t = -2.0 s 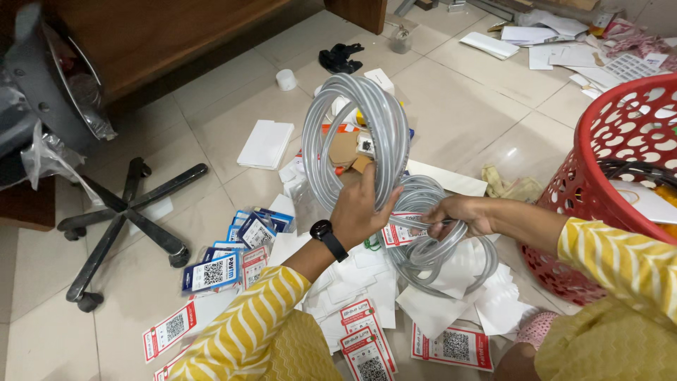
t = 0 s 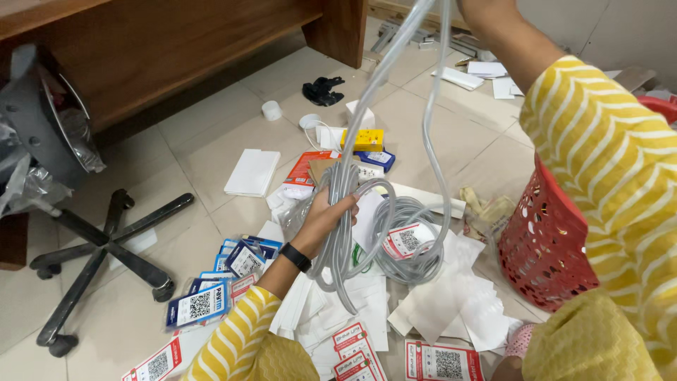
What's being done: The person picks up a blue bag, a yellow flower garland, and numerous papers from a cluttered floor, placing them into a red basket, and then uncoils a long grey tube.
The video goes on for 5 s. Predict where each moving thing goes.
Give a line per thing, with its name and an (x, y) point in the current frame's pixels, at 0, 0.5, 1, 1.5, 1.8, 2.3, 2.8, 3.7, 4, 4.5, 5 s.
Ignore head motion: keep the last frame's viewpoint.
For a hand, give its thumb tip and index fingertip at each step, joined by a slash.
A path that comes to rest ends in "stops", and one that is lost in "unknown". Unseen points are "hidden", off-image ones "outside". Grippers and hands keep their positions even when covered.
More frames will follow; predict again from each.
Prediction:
long grey translucent tube: (341, 228) (333, 260) (345, 263) (373, 254) (366, 223) (340, 214) (373, 218) (269, 185) (280, 187) (327, 200) (342, 198)
left hand: (355, 199)/(353, 197) (350, 234)/(351, 236) (361, 265)/(365, 258) (351, 245)/(357, 237) (328, 201)/(331, 201) (311, 188)/(316, 193) (337, 178)/(354, 178) (200, 161)/(214, 159) (238, 157)/(246, 158) (345, 179)/(339, 173) (369, 203)/(359, 184)

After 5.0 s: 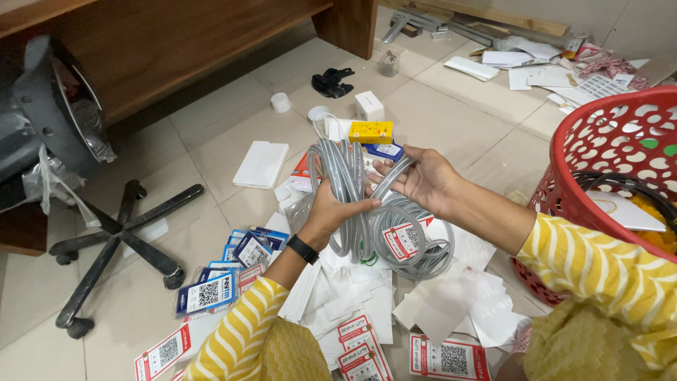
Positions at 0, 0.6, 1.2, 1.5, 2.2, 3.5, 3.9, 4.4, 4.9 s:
long grey translucent tube: (347, 196) (317, 190) (293, 206) (319, 209) (333, 228) (332, 207) (361, 221) (364, 240) (369, 250)
left hand: (374, 203)/(364, 181) (319, 171)/(311, 158) (283, 169)/(274, 163) (300, 168)/(300, 164) (328, 190)/(327, 185) (363, 194)/(350, 179) (377, 196)/(367, 188) (383, 249)/(382, 229) (375, 233)/(380, 222)
right hand: (411, 145)/(388, 156) (414, 262)/(413, 256) (468, 135)/(468, 135) outside (456, 224)/(453, 224) (423, 252)/(420, 267) (400, 238)/(388, 249) (531, 58)/(513, 68) (411, 202)/(408, 181)

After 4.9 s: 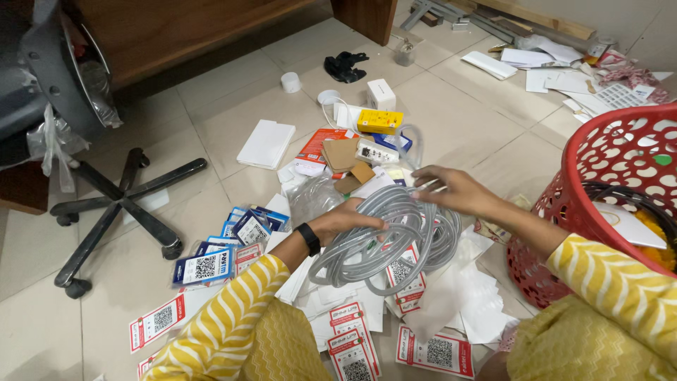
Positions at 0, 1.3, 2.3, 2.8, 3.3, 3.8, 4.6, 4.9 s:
long grey translucent tube: (376, 241) (387, 241) (453, 148) (517, 108) (633, 120) (613, 141) (595, 192) (581, 181)
left hand: (384, 225)/(389, 215) (387, 236)/(387, 232) (307, 145)/(302, 144) (455, 241)/(457, 198) (332, 180)/(334, 176) outside (380, 230)/(357, 211) (379, 240)/(371, 232)
right hand: (421, 198)/(420, 176) (424, 200)/(403, 172) (510, 144)/(514, 133) (620, 112)/(619, 120) outside outside (653, 191)/(662, 190) (643, 172)/(649, 169)

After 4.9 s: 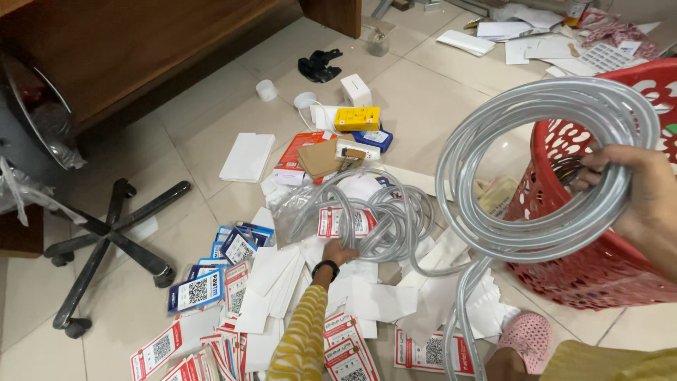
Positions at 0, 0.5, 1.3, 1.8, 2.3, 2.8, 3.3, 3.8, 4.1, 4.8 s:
long grey translucent tube: (545, 169) (555, 164) (552, 154) (532, 142) (529, 128) (564, 117) (615, 125) (572, 124) (581, 112) (503, 136)
red and white QR code card: (346, 222) outside (321, 220) (357, 244) (357, 244) (357, 244) (357, 244) (357, 244) (357, 244) hidden
left hand: (357, 249)/(350, 241) (277, 41)/(286, 30) (293, 213)/(292, 208) (482, 231)/(485, 206) (475, 211)/(485, 206) (346, 164)/(351, 167) (252, 233)/(252, 238) (395, 226)/(389, 214) (413, 241)/(416, 260) (405, 249)/(390, 221)
right hand: (598, 158)/(604, 154) (612, 152)/(617, 153) (610, 147)/(610, 137) (623, 133)/(615, 114) (607, 127)/(608, 116) (638, 115)/(652, 123) outside (654, 124)/(656, 132) (671, 115)/(668, 120) (520, 140)/(536, 116)

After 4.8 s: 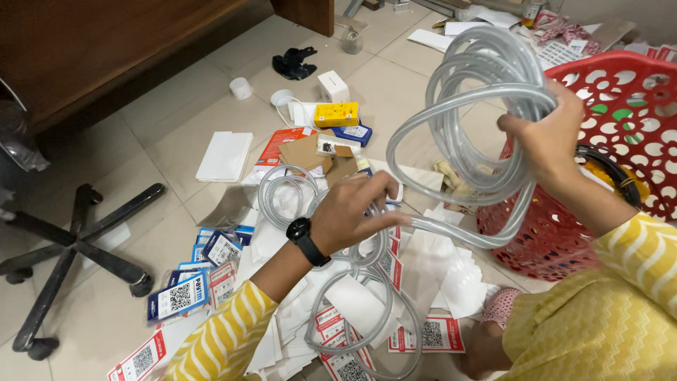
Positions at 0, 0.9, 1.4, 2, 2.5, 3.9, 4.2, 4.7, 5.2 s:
long grey translucent tube: (489, 116) (412, 295) (381, 218) (397, 267) (304, 186) (239, 185) (200, 199) (181, 209) (232, 201)
left hand: (405, 224)/(388, 199) (250, 111)/(249, 128) (365, 158)/(405, 195) (390, 214)/(443, 251) (291, 133)/(307, 133) (143, 129)/(173, 123) (113, 154)/(127, 159) (91, 178)/(108, 177) (181, 146)/(195, 149)
right hand: (501, 122)/(515, 99) (435, 269)/(402, 263) (446, 191)/(416, 173) (439, 226)/(410, 208) (428, 228)/(416, 222) (446, 131)/(461, 130) (466, 158)/(475, 150) (454, 181)/(466, 178) (383, 189)/(377, 178)

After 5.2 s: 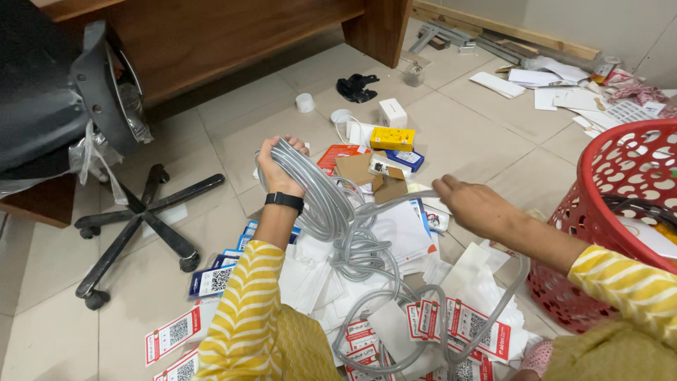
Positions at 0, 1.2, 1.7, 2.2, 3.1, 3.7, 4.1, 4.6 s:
long grey translucent tube: (309, 193) (395, 232) (388, 179) (325, 186) (365, 200) (373, 201) (354, 192) (327, 211)
left hand: (275, 138)/(285, 142) (416, 194)/(423, 220) (348, 141)/(373, 147) (275, 132)/(291, 134) (358, 158)/(369, 162) (371, 160)/(382, 166) (325, 141)/(342, 140) (314, 158)/(319, 164)
right hand: (449, 204)/(445, 193) (429, 200)/(445, 176) (475, 210)/(478, 219) (487, 170)/(482, 178) (445, 161)/(454, 167) (428, 186)/(417, 189) (410, 236)/(406, 229) (504, 135)/(507, 132)

